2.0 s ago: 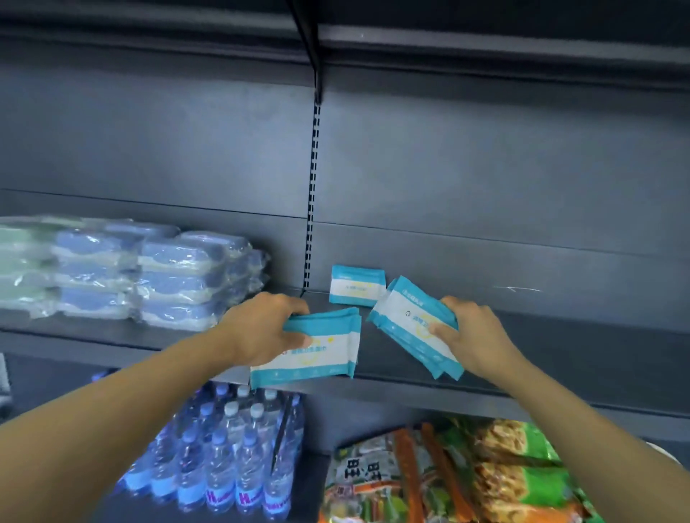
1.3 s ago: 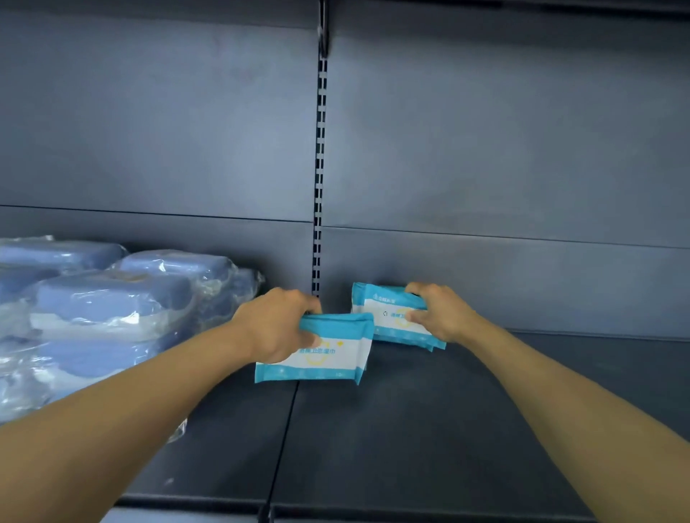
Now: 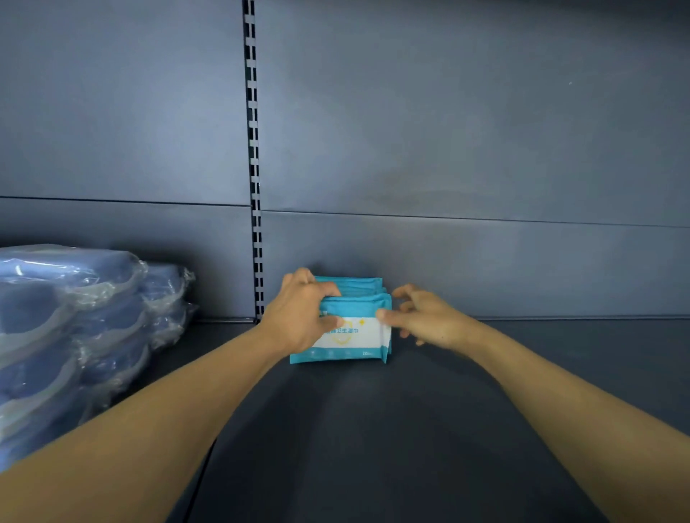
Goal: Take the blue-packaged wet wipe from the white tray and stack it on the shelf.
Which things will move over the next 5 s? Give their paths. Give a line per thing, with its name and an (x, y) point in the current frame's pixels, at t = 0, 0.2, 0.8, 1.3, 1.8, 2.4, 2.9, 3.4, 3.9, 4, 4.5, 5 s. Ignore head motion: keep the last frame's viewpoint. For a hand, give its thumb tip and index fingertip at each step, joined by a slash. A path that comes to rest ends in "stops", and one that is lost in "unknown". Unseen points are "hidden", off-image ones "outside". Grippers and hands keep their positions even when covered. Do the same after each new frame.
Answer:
left hand: (342, 318)/(339, 294) (326, 342)/(297, 293) (321, 358)/(305, 308) (316, 344)/(311, 287) (321, 347)/(308, 270) (311, 343)/(304, 279) (295, 338)/(290, 317) outside outside outside outside outside
right hand: (378, 315)/(386, 301) (371, 346)/(383, 309) (376, 353)/(383, 306) (378, 351)/(377, 289) (380, 344)/(381, 270) (380, 337)/(383, 280) (395, 346)/(400, 307) outside outside outside outside outside

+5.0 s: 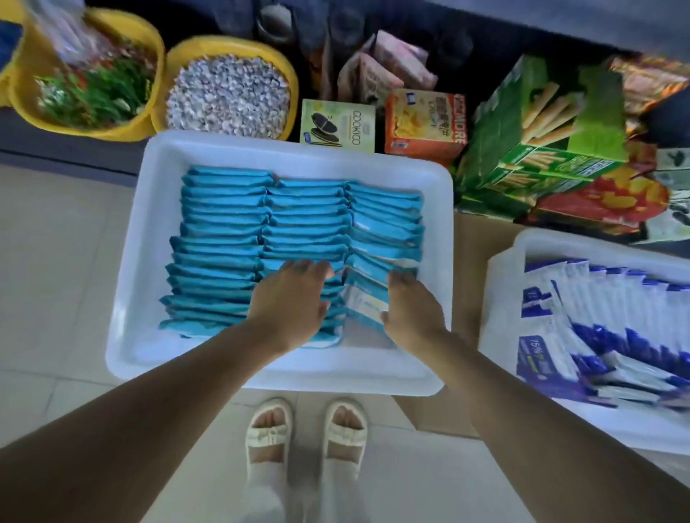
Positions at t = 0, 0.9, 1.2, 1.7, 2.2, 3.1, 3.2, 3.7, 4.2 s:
blue wet wipe packs: (368, 300) (368, 296) (370, 292) (456, 240) (458, 240) (458, 239) (469, 238) outside hidden
blue wet wipe packs: hidden (399, 267) (399, 267) (399, 267) (410, 280) (423, 296) (434, 294) hidden hidden
left hand: (331, 290)/(333, 259) (335, 262)/(359, 241) (333, 255)/(355, 235) (368, 269)/(378, 246) (343, 284)/(351, 281) (377, 285)/(396, 262) (390, 276)/(405, 252) (433, 187)/(425, 98) unknown
right hand: (387, 309)/(390, 277) (388, 327)/(392, 297) (390, 340)/(395, 309) (463, 246)/(485, 231) (461, 246)/(484, 229) (462, 243)/(485, 223) (474, 243)/(497, 223) outside unknown

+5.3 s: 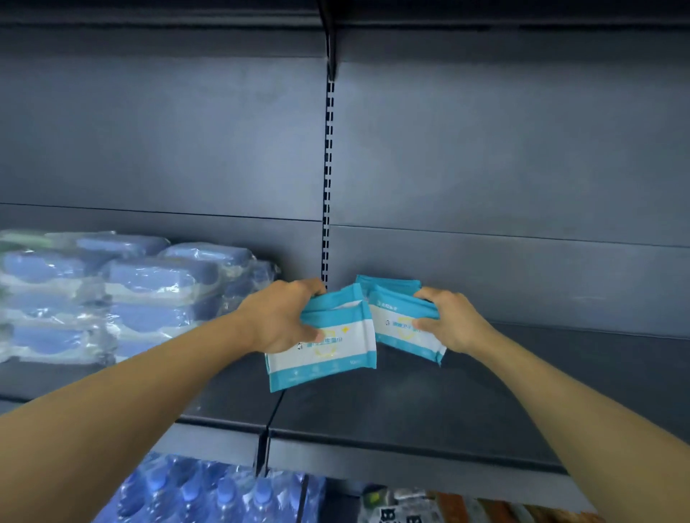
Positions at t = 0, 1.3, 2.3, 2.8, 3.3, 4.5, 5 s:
blue wet wipe packs: (408, 322) (408, 300) hidden hidden hidden hidden hidden
blue wet wipe packs: (321, 340) (392, 336) stops
left hand: (320, 336)/(323, 309) (396, 323)/(393, 299) (365, 343)/(356, 303) (361, 342)/(360, 285) (347, 272)/(352, 274) (350, 274)/(355, 277) (357, 279)/(362, 279)
right hand: (411, 320)/(408, 298) (430, 327)/(435, 296) (419, 346)/(425, 300) (421, 349)/(419, 290) (437, 284)/(428, 276) (423, 283)/(426, 287) (426, 286)/(425, 289)

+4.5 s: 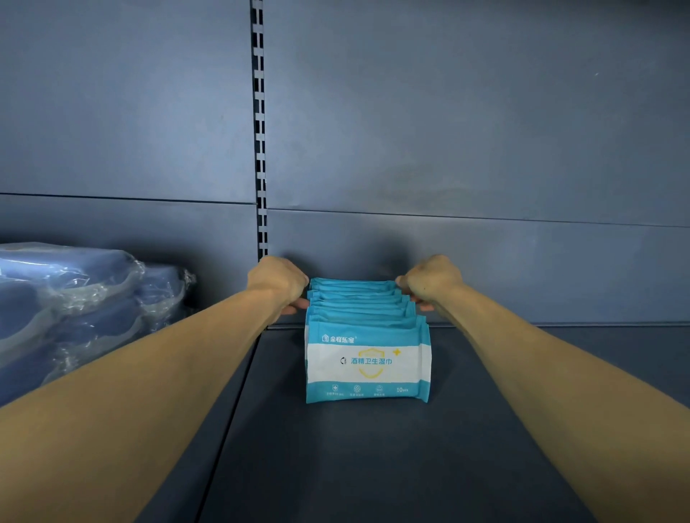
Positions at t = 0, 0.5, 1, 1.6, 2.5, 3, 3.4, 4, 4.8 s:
blue wet wipe packs: (368, 360) (368, 360) (367, 359) (374, 365) (456, 513) hidden hidden hidden hidden
left hand: (301, 278)/(308, 281) (311, 285)/(318, 284) (349, 375)/(322, 299) (341, 400)/(313, 319) outside outside outside outside outside
right hand: (398, 284)/(402, 288) (402, 287)/(400, 291) (404, 353)/(406, 294) (431, 380)/(433, 309) outside outside outside outside outside

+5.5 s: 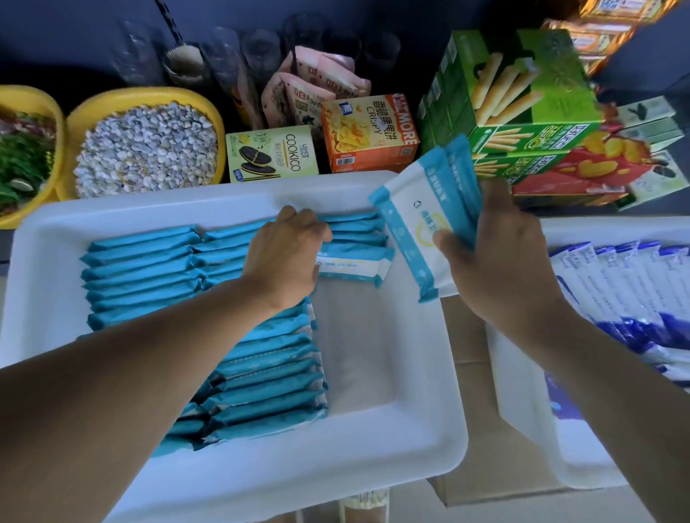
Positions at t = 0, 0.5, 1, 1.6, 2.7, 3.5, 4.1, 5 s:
blue wet wipe packs: (429, 219) (363, 286) (264, 318) (229, 297) hidden hidden hidden hidden
blue wet wipe packs: (354, 262) (354, 262) (354, 262) (348, 277) (361, 181) hidden hidden hidden
left hand: (314, 256)/(327, 227) (347, 292)/(350, 234) (257, 320)/(245, 266) (218, 293)/(191, 244) unknown
right hand: (439, 225)/(470, 197) (367, 294)/(387, 253) (362, 272)/(358, 237) (386, 297)/(379, 280) (332, 96)/outside unknown

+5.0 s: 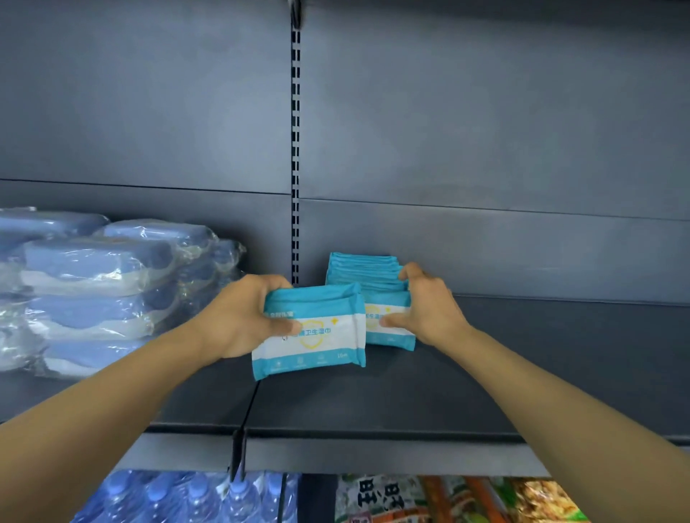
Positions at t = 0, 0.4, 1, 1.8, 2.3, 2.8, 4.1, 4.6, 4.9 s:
blue wet wipe packs: (309, 331) (373, 332) (376, 332) (375, 336) (417, 384) hidden hidden hidden hidden
blue wet wipe packs: (388, 318) (377, 286) hidden hidden hidden hidden hidden hidden hidden
left hand: (298, 330)/(295, 313) (365, 329)/(363, 310) (359, 343)/(330, 303) (341, 361)/(314, 312) (375, 513)/(366, 478) outside outside outside outside
right hand: (378, 324)/(399, 279) (437, 293)/(424, 286) (400, 336)/(417, 294) (417, 347)/(428, 303) outside/(436, 457) outside outside outside outside

